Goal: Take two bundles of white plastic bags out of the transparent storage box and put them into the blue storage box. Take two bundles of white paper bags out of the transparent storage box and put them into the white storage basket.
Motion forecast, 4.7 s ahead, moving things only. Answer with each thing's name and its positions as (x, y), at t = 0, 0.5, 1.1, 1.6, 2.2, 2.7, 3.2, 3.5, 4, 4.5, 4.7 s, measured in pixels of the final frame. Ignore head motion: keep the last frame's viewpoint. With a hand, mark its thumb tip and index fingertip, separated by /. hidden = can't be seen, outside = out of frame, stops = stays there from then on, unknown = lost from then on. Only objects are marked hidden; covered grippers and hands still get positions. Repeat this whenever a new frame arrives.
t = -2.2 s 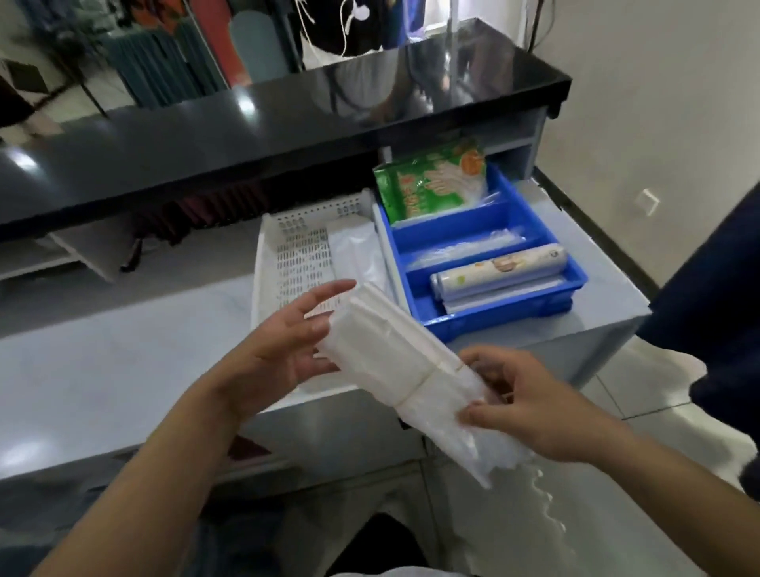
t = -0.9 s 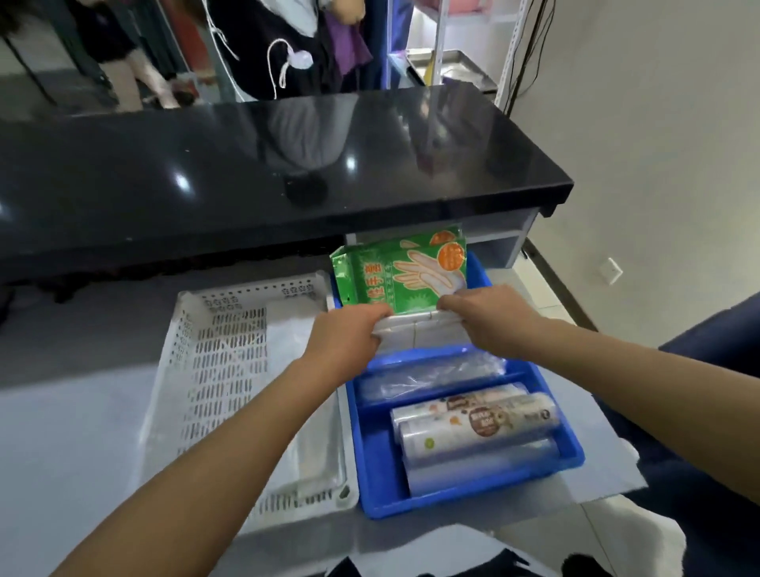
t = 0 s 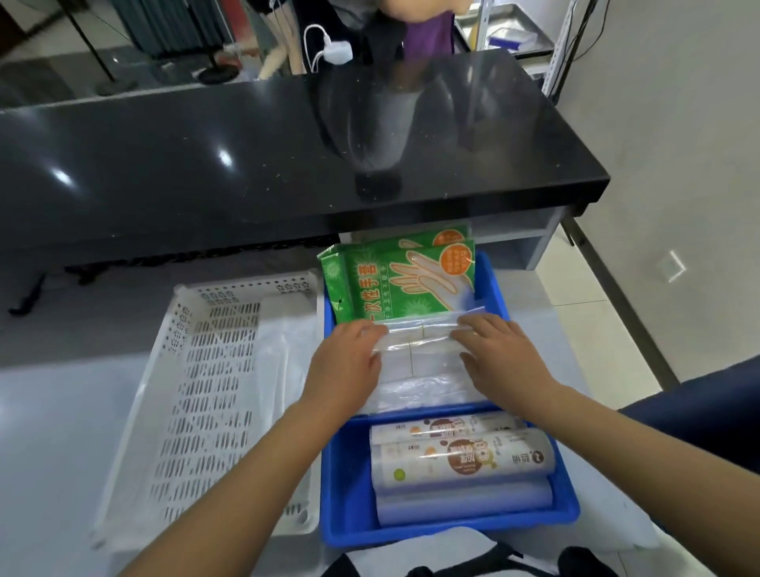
bundle of translucent plastic bags: (416, 351) (416, 351) (400, 364) stops
left hand: (376, 350)/(386, 323) (394, 373)/(393, 334) (337, 487)/(285, 434) outside outside outside outside outside outside outside outside
right hand: (474, 362)/(459, 339) (452, 362)/(449, 329) (362, 479)/(345, 421) outside outside outside outside outside outside outside outside

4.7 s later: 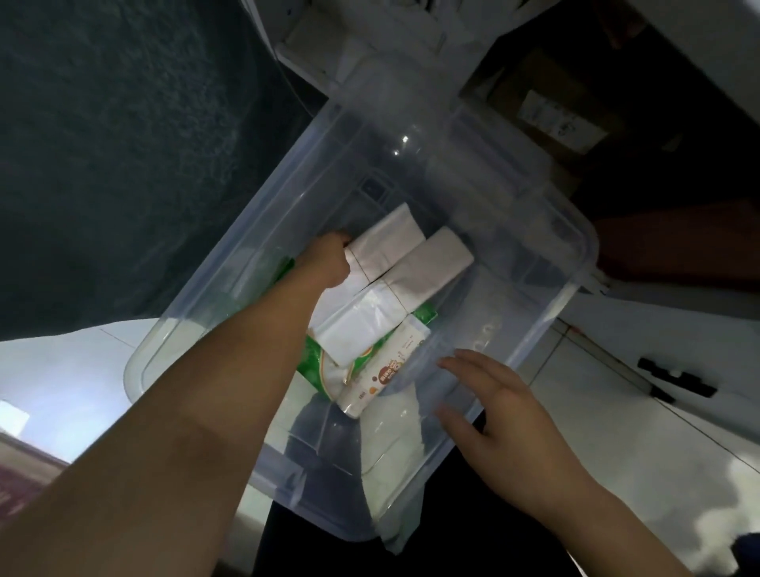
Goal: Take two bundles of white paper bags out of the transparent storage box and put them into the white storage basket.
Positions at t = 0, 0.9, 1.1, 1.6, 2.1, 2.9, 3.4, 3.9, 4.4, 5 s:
rubber-banded bundle of white bags: (361, 267) (304, 298) (302, 304) (263, 327) (16, 450) outside outside outside outside outside
rubber-banded bundle of white bags: (394, 296) (389, 300) (387, 302) (389, 309) (513, 384) hidden hidden hidden hidden hidden
left hand: (342, 268)/(348, 246) (296, 330)/(270, 310) (298, 337)/(269, 319) (259, 366)/(224, 338) outside unknown
right hand: (434, 403)/(433, 352) (403, 291)/(377, 279) (388, 290)/(382, 282) (410, 298)/(398, 298) (545, 400)/(539, 371) unknown

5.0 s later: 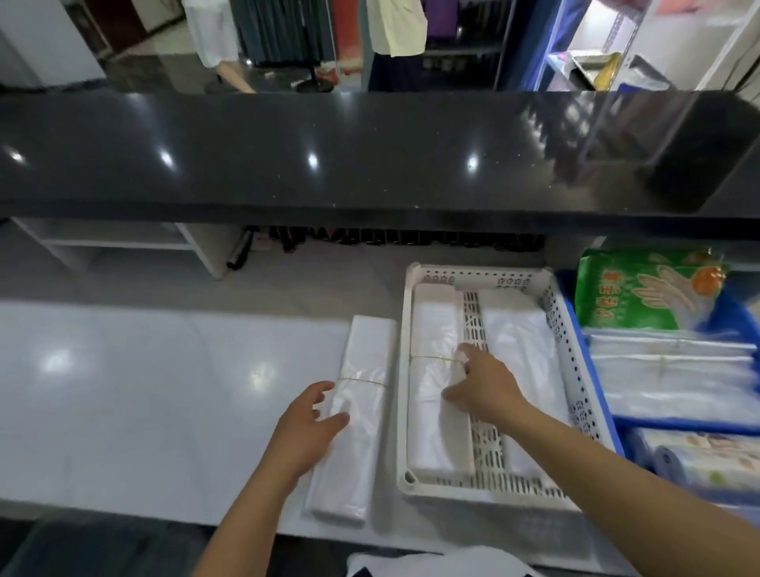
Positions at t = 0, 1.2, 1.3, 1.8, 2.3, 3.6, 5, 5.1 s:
rubber-banded bundle of white bags: (357, 414) (361, 413) (354, 419) (395, 380) (511, 402) (441, 388) stops
rubber-banded bundle of white bags: (437, 378) (512, 402) (512, 402) (512, 402) (512, 402) hidden hidden hidden
left hand: (345, 409)/(336, 380) (350, 424)/(349, 403) (339, 426)/(341, 405) (379, 389)/(371, 356) (464, 371)/(463, 354) (414, 409)/(418, 369) outside/(448, 500) outside/(410, 520)
right hand: (451, 391)/(454, 359) (412, 447)/(397, 403) (409, 447)/(396, 402) (482, 370)/(464, 332) (527, 391)/(527, 349) (451, 397)/(456, 377) outside/(568, 512) outside/(525, 535)

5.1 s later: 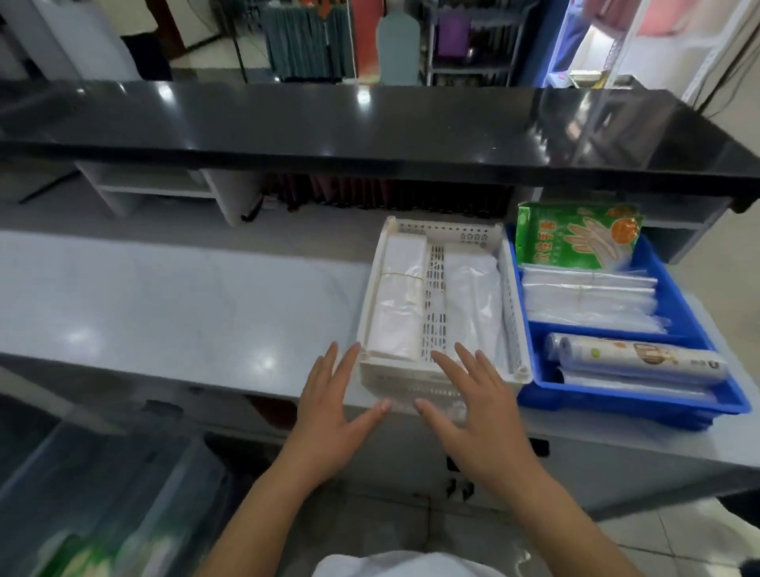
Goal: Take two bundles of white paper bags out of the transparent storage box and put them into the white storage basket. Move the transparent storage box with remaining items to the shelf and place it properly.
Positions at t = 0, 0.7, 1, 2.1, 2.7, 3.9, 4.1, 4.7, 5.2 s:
transparent storage box: (113, 506) (113, 506) (113, 506) (125, 552) outside outside outside outside outside
left hand: (386, 401)/(353, 339) outside outside outside outside outside outside outside outside
right hand: (416, 401)/(430, 348) outside/(42, 567) (70, 530)/(89, 485) (116, 400)/(154, 413) (243, 571)/outside unknown

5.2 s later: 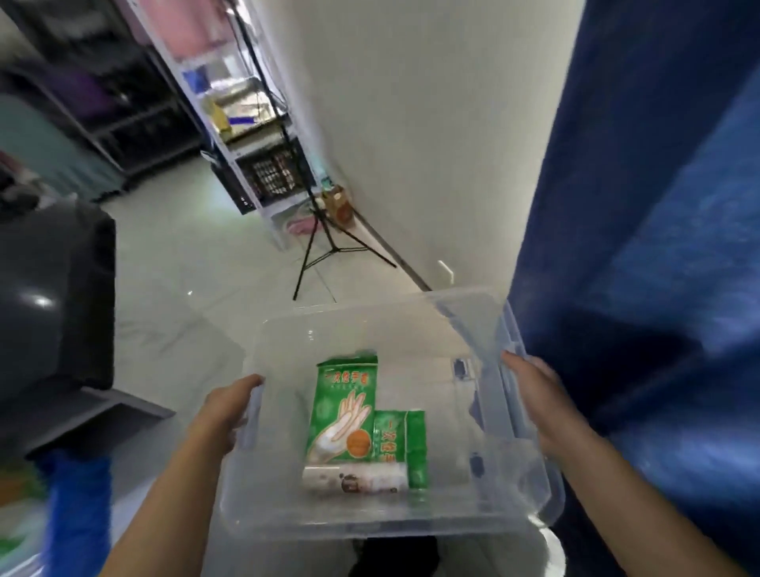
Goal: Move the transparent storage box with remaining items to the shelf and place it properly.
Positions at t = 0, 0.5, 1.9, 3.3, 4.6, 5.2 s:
transparent storage box: (386, 419) (341, 271) (144, 174) (72, 121) (173, 171) (198, 187)
left hand: (266, 380)/(256, 396) (245, 288)/(250, 296) (74, 203)/(81, 208) (35, 126)/(38, 130) (173, 157)/(174, 158) (200, 168)/(201, 171)
right hand: (500, 352)/(500, 354) (393, 191)/(411, 209) (159, 120)/(169, 128) (105, 97)/(115, 105) (178, 178)/(176, 179) (207, 200)/(213, 201)

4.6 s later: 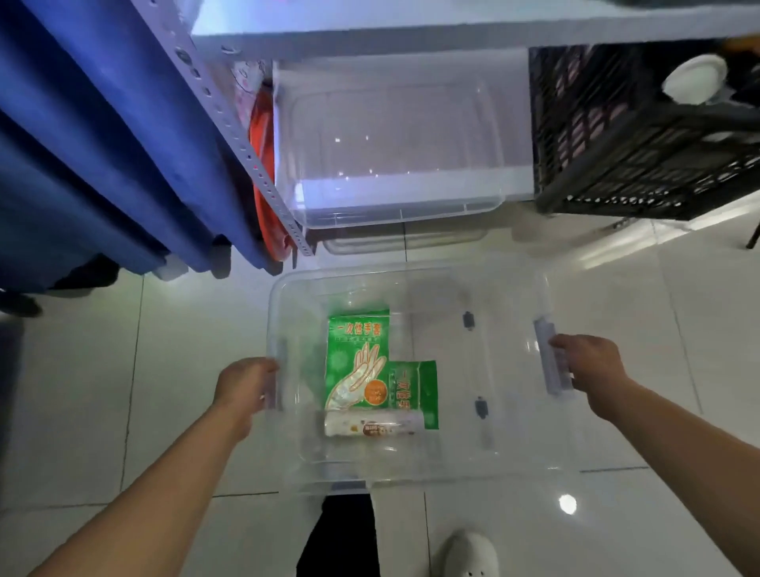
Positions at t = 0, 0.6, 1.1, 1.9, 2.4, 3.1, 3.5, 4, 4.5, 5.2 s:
transparent storage box: (416, 375) (411, 335) (408, 349) (408, 349) (408, 349) (408, 349) (408, 349) (410, 347) (411, 351) (425, 391)
transparent box lid: (392, 155) (392, 155) (395, 158) (447, 210) (389, 330) (405, 313) (404, 311) (405, 310) (406, 310) (412, 303)
left hand: (275, 367)/(280, 366) (302, 312)/(304, 316) (325, 240)/(330, 221) (335, 254)/(332, 215) (295, 277)/(289, 256) (307, 330)/(304, 318) (307, 334)/(290, 321) (311, 333)/(301, 320) (312, 343)/(303, 329) (311, 368)/(315, 357)
right hand: (547, 345)/(548, 352) (513, 315)/(510, 303) (507, 329)/(515, 309) (568, 282)/(627, 246) (526, 312)/(533, 295) (505, 334)/(514, 322) (501, 325)/(514, 309) (498, 323)/(509, 317) (502, 337)/(512, 325) (534, 354)/(532, 349)

